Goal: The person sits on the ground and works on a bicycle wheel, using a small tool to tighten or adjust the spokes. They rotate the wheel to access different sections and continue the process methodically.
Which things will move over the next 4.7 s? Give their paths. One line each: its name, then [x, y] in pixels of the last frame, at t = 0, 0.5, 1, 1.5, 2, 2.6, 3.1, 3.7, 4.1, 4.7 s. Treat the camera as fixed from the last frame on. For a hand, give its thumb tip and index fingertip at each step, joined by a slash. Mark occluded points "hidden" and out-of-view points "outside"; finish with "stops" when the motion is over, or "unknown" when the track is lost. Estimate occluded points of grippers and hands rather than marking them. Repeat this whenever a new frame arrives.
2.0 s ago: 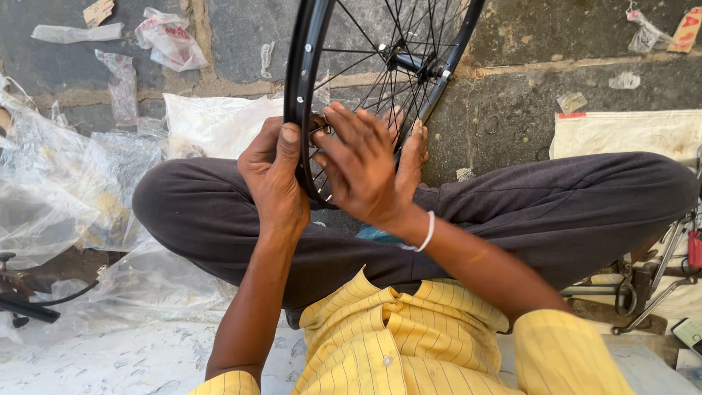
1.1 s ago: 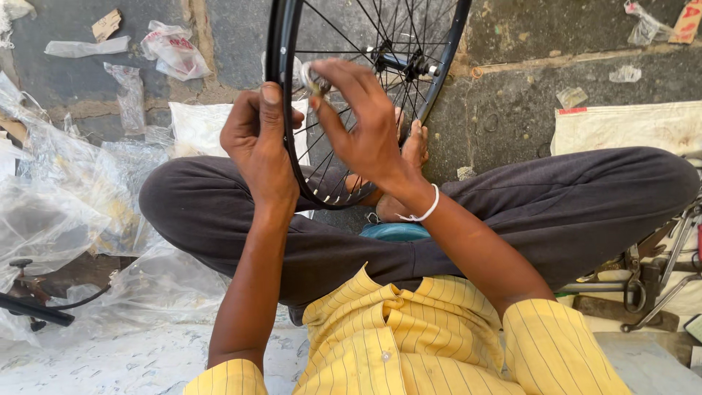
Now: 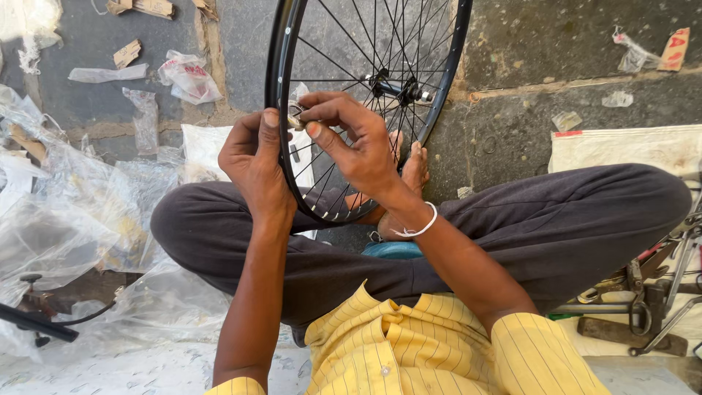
small round metal spoke wrench: [296, 118] [307, 124] [317, 133] [340, 105] [328, 151] [325, 153] [334, 136] [332, 148] [329, 149] [325, 153]
left hand: [269, 115]/[281, 120] [281, 120]/[282, 120] [285, 129]/[299, 122] [283, 59]/[305, 101] [302, 149]/[309, 154] [304, 143]/[315, 139] [286, 129]/[307, 131] [303, 150]/[306, 153] [307, 152]/[307, 140] [302, 153]/[304, 149]
right hand: [309, 131]/[306, 114] [300, 125]/[309, 110] [303, 140]/[310, 124] [339, 124]/[347, 107] [329, 175]/[319, 139] [328, 172]/[330, 155] [333, 159]/[340, 138] [331, 166]/[330, 139] [322, 167]/[338, 134] [325, 150]/[319, 136]

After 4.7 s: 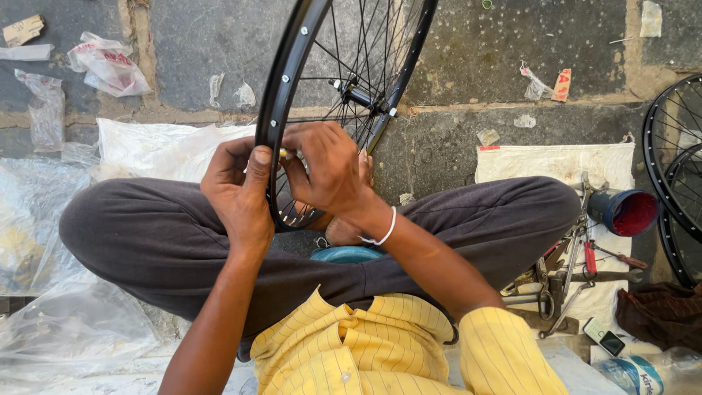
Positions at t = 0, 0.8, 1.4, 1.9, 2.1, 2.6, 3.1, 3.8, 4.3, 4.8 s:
small round metal spoke wrench: [285, 154] [285, 159] [276, 162] [294, 159] [299, 162] [284, 133] [279, 154] [294, 151] [286, 154] [286, 157]
left hand: [263, 152]/[262, 149] [260, 157]/[264, 166] [251, 160]/[258, 166] [276, 165]/[290, 151] [276, 155]/[283, 151] [249, 150]/[251, 162] [258, 150]/[267, 141] [254, 132]/[274, 138] [259, 159]/[260, 156] [263, 156]/[267, 155]
right hand: [284, 151]/[282, 136] [292, 185]/[278, 137] [282, 189]/[279, 151] [285, 172]/[298, 155] [292, 177]/[302, 156] [287, 158]/[284, 127] [282, 170]/[283, 154] [283, 163]/[293, 142] [291, 186]/[281, 134] [282, 182]/[271, 137]

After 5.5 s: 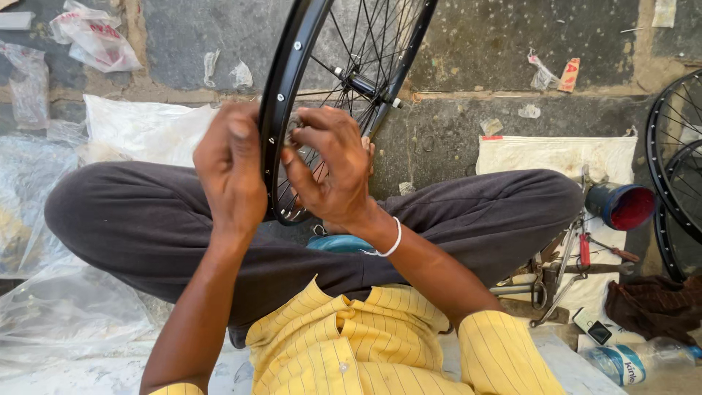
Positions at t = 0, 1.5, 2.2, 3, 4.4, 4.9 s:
small round metal spoke wrench: [294, 132] [291, 151] [290, 152] [307, 131] [295, 144] [303, 127]
left hand: [246, 114]/[272, 124] [268, 142]/[279, 141] [261, 154]/[256, 143] [254, 111]/[268, 132] [263, 141]/[262, 139] [264, 152]/[266, 177]
right hand: [288, 153]/[301, 133] [291, 164]/[298, 129] [291, 161]/[284, 140] [306, 146]/[315, 131] [294, 145]/[304, 122] [293, 138]/[298, 109]

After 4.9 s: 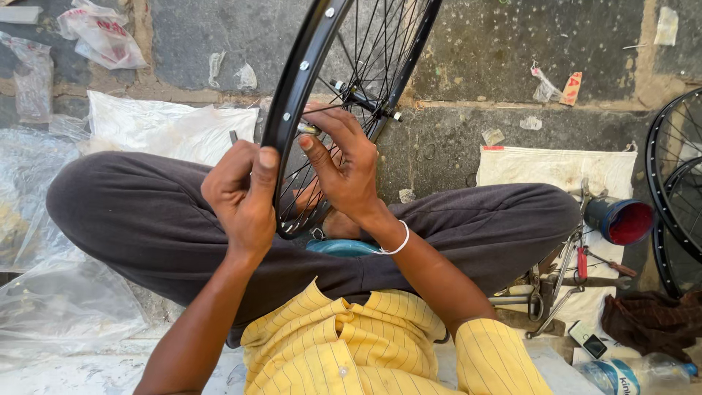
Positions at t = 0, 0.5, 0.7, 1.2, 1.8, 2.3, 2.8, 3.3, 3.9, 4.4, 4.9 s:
black spoked bicycle wheel: [358, 99] [353, 100] [358, 99] [358, 101] [363, 108] [358, 103] [366, 106] [370, 103] [363, 98] [373, 105] [373, 99]
small round metal spoke wrench: [308, 128] [287, 154] [293, 150] [291, 133] [305, 133] [286, 143] [290, 152] [288, 152] [275, 149] [290, 154] [293, 140]
left hand: [270, 150]/[271, 175] [264, 146]/[261, 144] [269, 152]/[269, 134] [268, 134]/[277, 122] [284, 124]/[289, 118] [253, 150]/[253, 157] [265, 152]/[286, 146] [269, 142]/[272, 129] [244, 158]/[243, 156] [271, 158]/[275, 153] [269, 148]/[287, 139]
right hand: [298, 139]/[304, 110] [298, 162]/[288, 140] [290, 149]/[294, 119] [281, 152]/[294, 140] [292, 159]/[303, 137] [303, 180]/[294, 131] [281, 164]/[296, 154] [285, 150]/[289, 132] [282, 190]/[278, 135] [285, 170]/[295, 157] [281, 154]/[299, 140]

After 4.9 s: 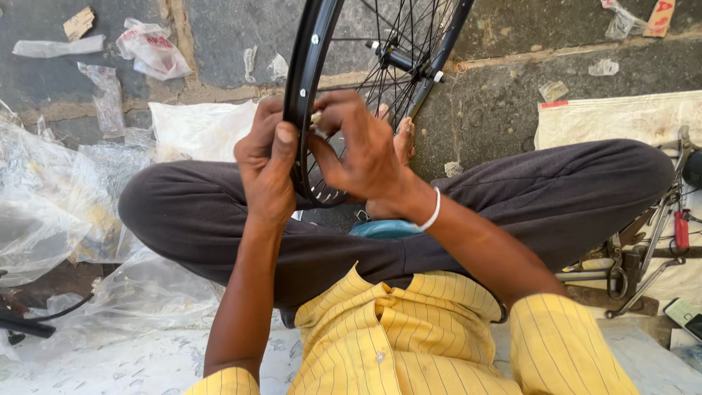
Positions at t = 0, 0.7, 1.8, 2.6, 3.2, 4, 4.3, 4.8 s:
black spoked bicycle wheel: [393, 59] [384, 63] [380, 67] [376, 67] [384, 71] [376, 72] stops
small round metal spoke wrench: [316, 118] [329, 114] [301, 111] [305, 100] [307, 115] [320, 124] [328, 111] [340, 113]
left hand: [289, 130]/[309, 118] [277, 119]/[288, 139] [263, 121]/[274, 139] [266, 114]/[267, 103] [287, 113]/[296, 106] [297, 130]/[304, 130] [299, 127]/[304, 113] [303, 130]/[303, 106]
right hand: [307, 135]/[320, 117] [329, 131]/[330, 103] [312, 140]/[299, 103] [308, 129]/[304, 86] [297, 140]/[306, 115] [322, 144]/[309, 115] [330, 118]/[332, 103] [344, 121]/[342, 104]

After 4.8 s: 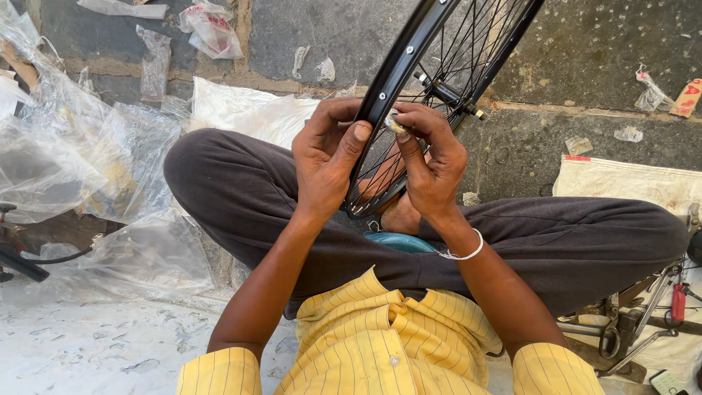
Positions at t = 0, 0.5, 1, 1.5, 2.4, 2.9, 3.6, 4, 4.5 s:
black spoked bicycle wheel: [441, 92] [444, 87] [449, 85] [454, 83] [450, 82] [453, 84] [453, 82] [452, 83] [458, 86]
small round metal spoke wrench: [395, 122] [381, 125] [377, 127] [378, 130] [384, 113] [372, 126] [366, 124] [361, 119] [371, 111]
left hand: [364, 129]/[366, 107] [355, 125]/[358, 123] [351, 126]/[351, 131] [353, 129]/[354, 130] [346, 115]/[347, 107] [348, 114]/[351, 124] [346, 115]/[341, 119] [337, 110]/[339, 107] [365, 59]/[358, 95]
right hand: [397, 130]/[400, 113] [371, 148]/[370, 104] [369, 149]/[360, 111] [364, 158]/[363, 111] [377, 131]/[393, 98] [372, 126]/[385, 111] [364, 150]/[361, 98] [360, 119]/[372, 108] [370, 120]/[368, 101]

